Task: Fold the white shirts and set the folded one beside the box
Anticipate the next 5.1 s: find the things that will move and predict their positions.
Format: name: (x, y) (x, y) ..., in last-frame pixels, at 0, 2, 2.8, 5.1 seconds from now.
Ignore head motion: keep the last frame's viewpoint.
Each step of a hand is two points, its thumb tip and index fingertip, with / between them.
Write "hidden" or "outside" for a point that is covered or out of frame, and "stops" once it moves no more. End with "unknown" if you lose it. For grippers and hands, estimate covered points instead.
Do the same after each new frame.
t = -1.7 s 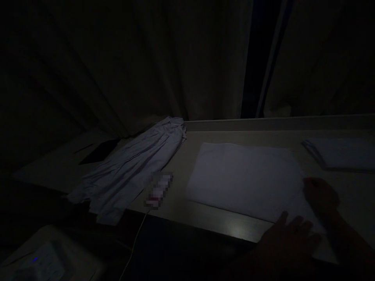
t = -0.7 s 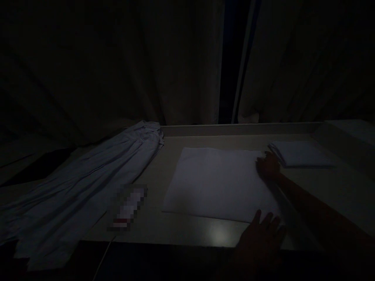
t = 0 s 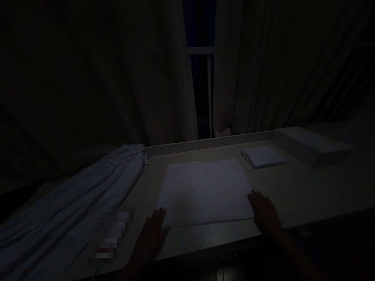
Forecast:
white collared shirt: (205, 192) (208, 210) (210, 218) (199, 221)
left hand: (166, 227)/(165, 210) (161, 221)/(158, 225) (148, 267)/(162, 249) (110, 197)/(115, 181)
right hand: (254, 207)/(247, 197) (247, 178)/(249, 176) (276, 234)/(267, 225) (298, 172)/(294, 171)

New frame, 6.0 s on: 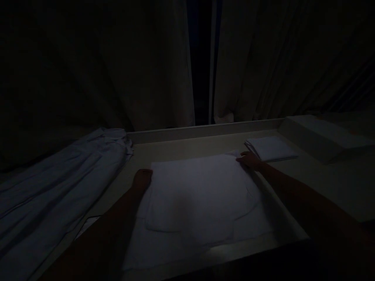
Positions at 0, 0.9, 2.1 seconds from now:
left hand: (156, 170)/(153, 173) (141, 235)/(139, 224) (142, 228)/(139, 220)
right hand: (236, 158)/(239, 158) (261, 200)/(257, 191) (264, 205)/(257, 193)

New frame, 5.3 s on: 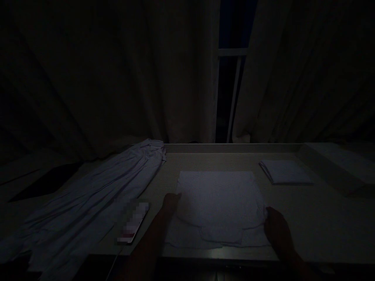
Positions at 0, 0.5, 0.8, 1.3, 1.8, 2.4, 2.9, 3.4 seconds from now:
left hand: (184, 190)/(181, 191) (184, 196)/(186, 193) (182, 210)/(183, 200) (183, 194)/(178, 187) (194, 208)/(186, 195) (185, 180)/(180, 180) unknown

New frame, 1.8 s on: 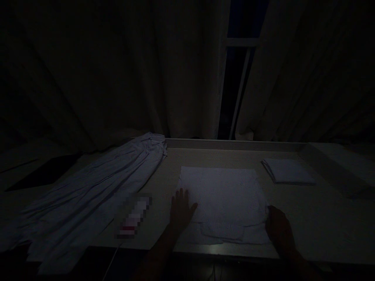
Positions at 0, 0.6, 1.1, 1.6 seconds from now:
left hand: (196, 204)/(188, 191) (187, 175)/(182, 175) unknown

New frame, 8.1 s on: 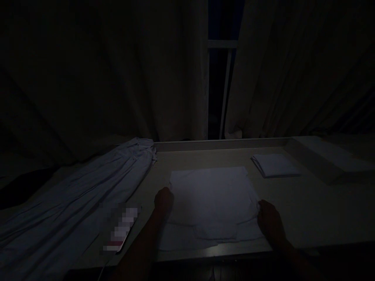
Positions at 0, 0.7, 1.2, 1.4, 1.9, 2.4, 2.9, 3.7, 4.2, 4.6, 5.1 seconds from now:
right hand: (263, 212)/(258, 203) (263, 212)/(259, 203) (262, 211)/(259, 203) (263, 212)/(258, 203) (263, 211)/(258, 202) (262, 212)/(258, 202) (249, 227)/(246, 222) (227, 245)/(222, 245) (227, 244)/(223, 241) (225, 245)/(220, 243) (232, 232)/(225, 216)

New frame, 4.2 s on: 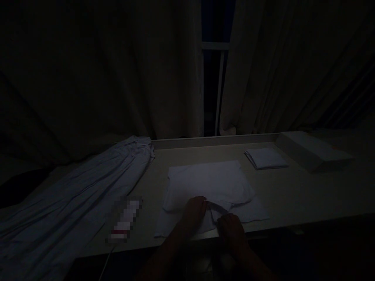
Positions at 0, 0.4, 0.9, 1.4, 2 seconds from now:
left hand: (205, 201)/(207, 201) (207, 208)/(209, 204) (207, 205)/(209, 203) (196, 224)/(201, 217) (201, 235)/(204, 230)
right hand: (222, 226)/(219, 225) (221, 228)/(217, 226) (227, 217)/(221, 203) (238, 220)/(227, 214) (238, 220)/(234, 215)

